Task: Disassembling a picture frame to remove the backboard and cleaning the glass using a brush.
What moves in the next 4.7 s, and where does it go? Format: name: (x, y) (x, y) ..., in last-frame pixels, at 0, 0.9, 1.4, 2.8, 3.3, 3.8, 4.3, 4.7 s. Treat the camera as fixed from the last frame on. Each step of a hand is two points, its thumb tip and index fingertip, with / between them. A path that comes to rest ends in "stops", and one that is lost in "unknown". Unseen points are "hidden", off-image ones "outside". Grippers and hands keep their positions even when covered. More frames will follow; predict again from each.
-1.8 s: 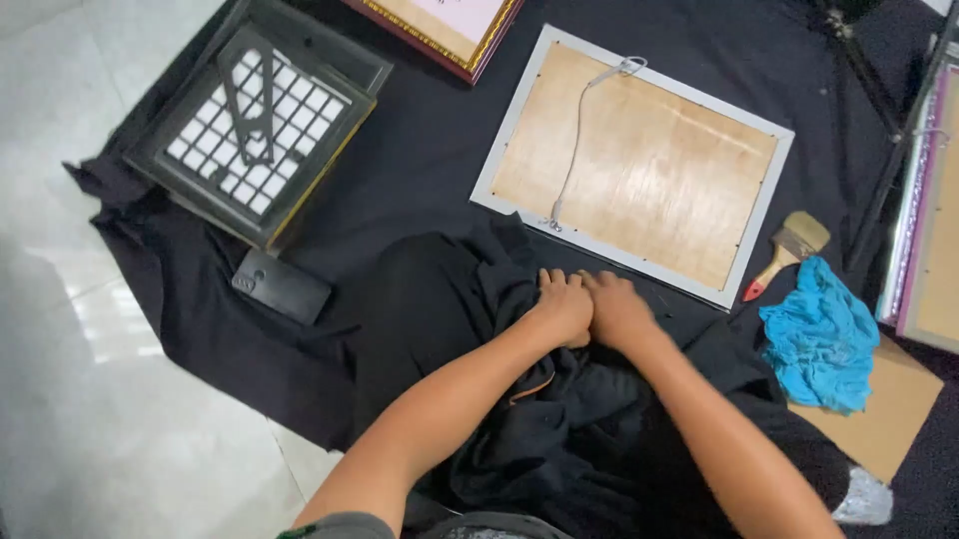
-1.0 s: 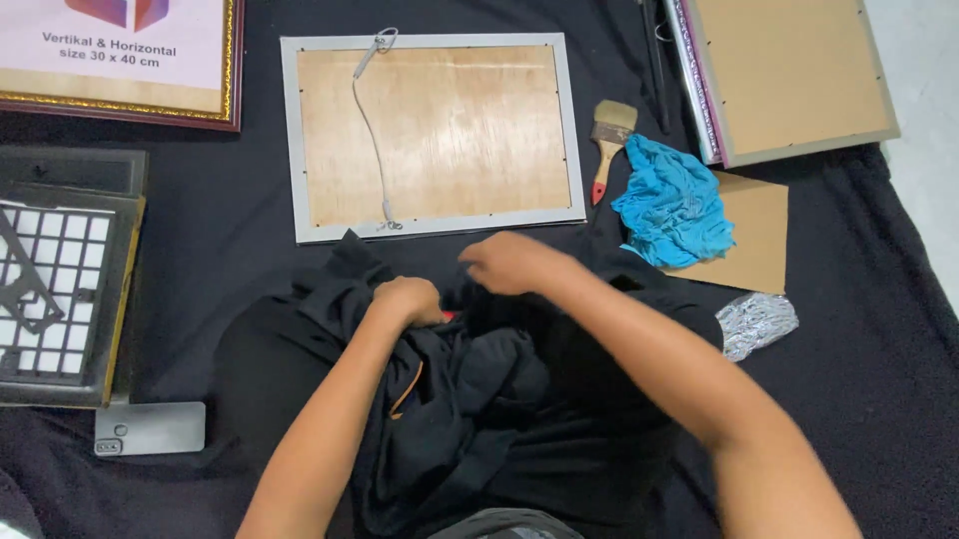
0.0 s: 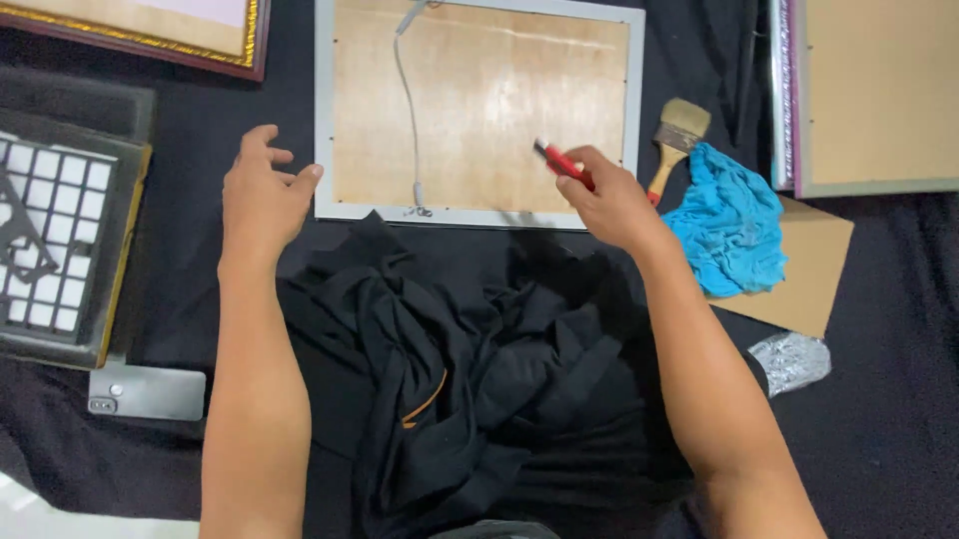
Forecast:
red utility knife: (566, 165) (372, 146) (327, 186) (333, 74) (342, 68) (344, 69) (352, 68) (356, 85)
left hand: (312, 173)/(269, 137) (321, 143)/(315, 139) (272, 128)/(285, 133) (361, 155)/(335, 145) (355, 155)/(335, 145) (359, 156)/(336, 146) (352, 156)/(338, 144) (352, 151)/(333, 138)
right hand: (564, 180)/(563, 163) (361, 155)/(382, 153) (341, 154)/(332, 163) (348, 96)/(338, 107) (346, 104)/(342, 108) (344, 104)/(343, 111) (355, 97)/(345, 107) (352, 96)/(345, 84)

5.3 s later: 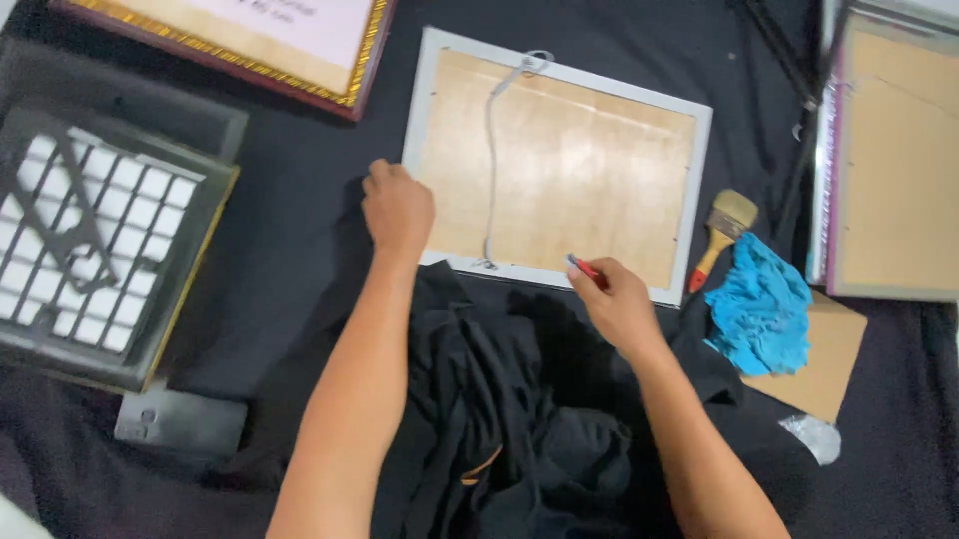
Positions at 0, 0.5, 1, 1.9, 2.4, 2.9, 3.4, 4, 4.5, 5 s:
red utility knife: (590, 273) (563, 264) (478, 210) (451, 130) (450, 91) (448, 89) (445, 91) (579, 252) (705, 244) (666, 274)
left hand: (406, 185)/(399, 180) (401, 192)/(401, 184) (395, 176)/(387, 178) (416, 177)/(381, 170) (422, 185)/(391, 147) (420, 186)/(392, 148) (416, 190)/(394, 146) (402, 179)/(379, 166) (393, 177)/(388, 175) (471, 203)/(436, 141)
right hand: (572, 272)/(581, 271) (555, 268)/(563, 264) (474, 223)/(479, 206) (452, 146)/(453, 133) (456, 103)/(445, 89) (448, 97)/(448, 92) (453, 98)/(454, 101) (572, 263)/(576, 252) (702, 255)/(710, 248) (692, 248)/(678, 252)

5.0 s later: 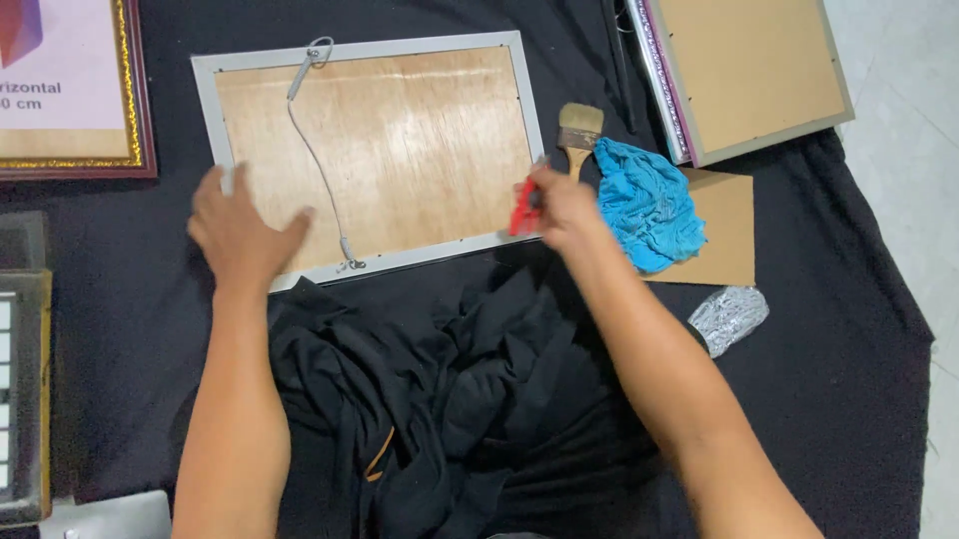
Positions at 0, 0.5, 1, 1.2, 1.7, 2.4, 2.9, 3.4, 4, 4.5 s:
red utility knife: (527, 201) (454, 190) (451, 180) (458, 176) (516, 155) (528, 160) (542, 146) (460, 130) (445, 102) (456, 107)
left hand: (306, 213)/(243, 168) (372, 247)/(310, 183) (373, 241)/(312, 182) (373, 238)/(312, 182) (374, 236)/(314, 182) (364, 238)/(309, 184) (319, 206)/(271, 164) (349, 217)/(290, 164) (360, 212)/(298, 165) (360, 207)/(299, 159)
right hand: (538, 166)/(529, 176) (492, 172)/(483, 184) (500, 163)/(486, 169) (504, 168)/(490, 164) (510, 154)/(525, 159) (513, 168)/(534, 170) (515, 151)/(542, 152) (481, 103)/(473, 115) (483, 82)/(474, 96) (492, 87)/(481, 91)

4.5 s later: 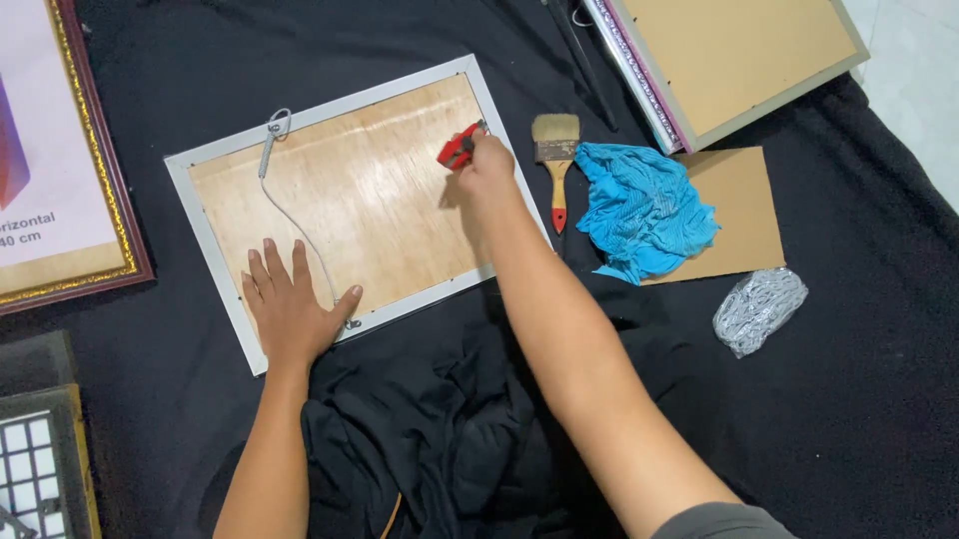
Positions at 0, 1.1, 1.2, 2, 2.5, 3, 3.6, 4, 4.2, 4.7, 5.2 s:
red utility knife: (460, 145) (483, 134) (483, 132) (468, 310) (421, 377) (430, 347) stops
left hand: (359, 285)/(298, 245) (357, 291)/(302, 247) (356, 290)/(302, 247) (314, 275)/(312, 282) (259, 319)/(255, 309) (224, 318)/(221, 310) (224, 313)/(223, 311) (231, 313)/(230, 312) (232, 310)/(231, 308) stops
right hand: (485, 128)/(476, 132) (487, 146)/(509, 141) (489, 145)/(511, 139) (494, 317)/(493, 300) (439, 362)/(437, 342) (527, 211)/(526, 196) (551, 209)/(535, 196) (562, 203)/(547, 203) (527, 210)/(522, 217) (523, 193)/(536, 189) (504, 194)/(538, 191)

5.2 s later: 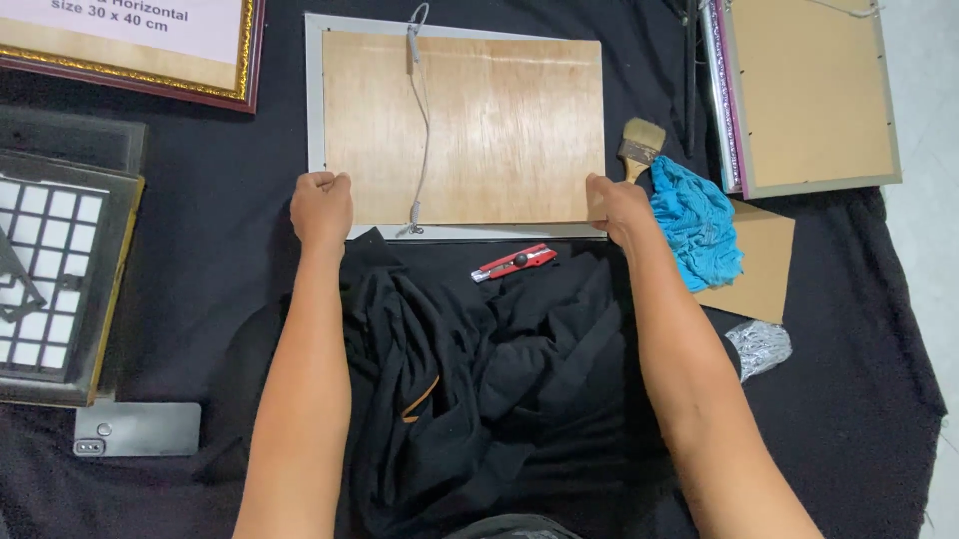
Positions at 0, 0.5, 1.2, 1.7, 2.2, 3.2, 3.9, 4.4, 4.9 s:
plywood backboard: (465, 130) (469, 127) (474, 126) (515, 121) (664, 152) (796, 173) stops
left hand: (341, 178)/(330, 180) (337, 180)/(326, 179) (318, 176)/(306, 173) (316, 175)/(305, 174) (321, 177)/(305, 174) (404, 194)/(362, 165) (376, 188)/(325, 169) (396, 197)/(321, 158) (413, 194)/(320, 155)
right hand: (590, 172)/(608, 185) (606, 160)/(600, 165) (611, 163)/(608, 164) (649, 161)/(647, 167) (793, 218)/(783, 210) (753, 189)/(777, 197) (505, 187)/(592, 196) (505, 196)/(588, 199) (509, 192)/(591, 184)

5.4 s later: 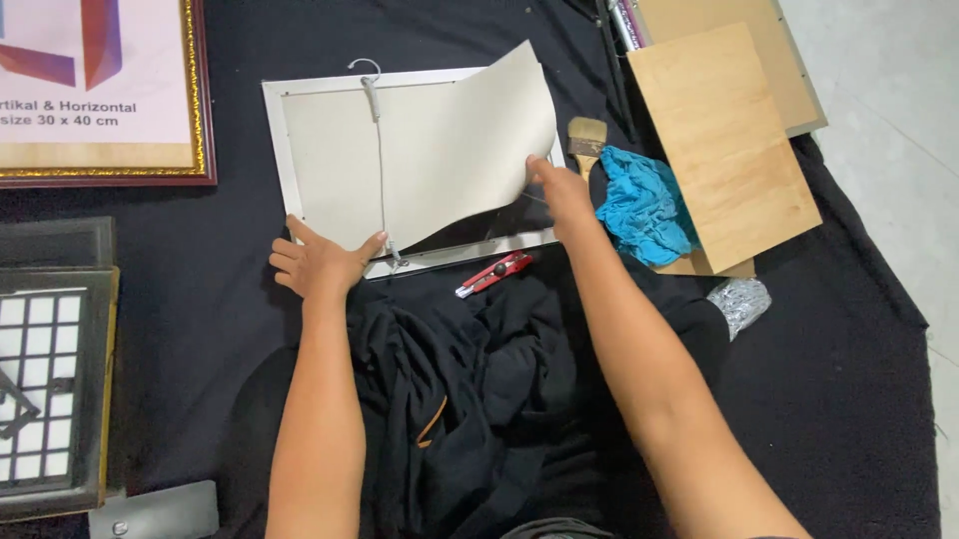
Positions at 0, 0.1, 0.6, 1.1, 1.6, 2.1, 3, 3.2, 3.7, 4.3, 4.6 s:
off-white paper sheet: (424, 159) (428, 160) (514, 141) (746, 113) (691, 140) stops
wooden paintbrush with red tip: (586, 154) (586, 154) (586, 154) (586, 154) (586, 154) (577, 155) (500, 132) (515, 178) (546, 165) (513, 135) (404, 200)
left hand: (387, 229)/(290, 217) (387, 229)/(291, 218) (386, 232)/(296, 220) (387, 235)/(313, 200) (366, 221)/(301, 192) (271, 197)/(241, 207) (382, 253)/(375, 256) (377, 255)/(370, 248) (373, 245)/(369, 241) (372, 225)/(374, 224) (369, 205)/(371, 216)
right hand: (529, 160)/(536, 178) (535, 153)/(541, 165) (633, 152)/(639, 137) (798, 208)/(796, 201) (625, 160)/(627, 159) (577, 191)/(591, 191) (534, 141)/(537, 133) (536, 179)/(535, 174) (558, 170)/(555, 172) (538, 147)/(532, 141) (436, 183)/(430, 190)

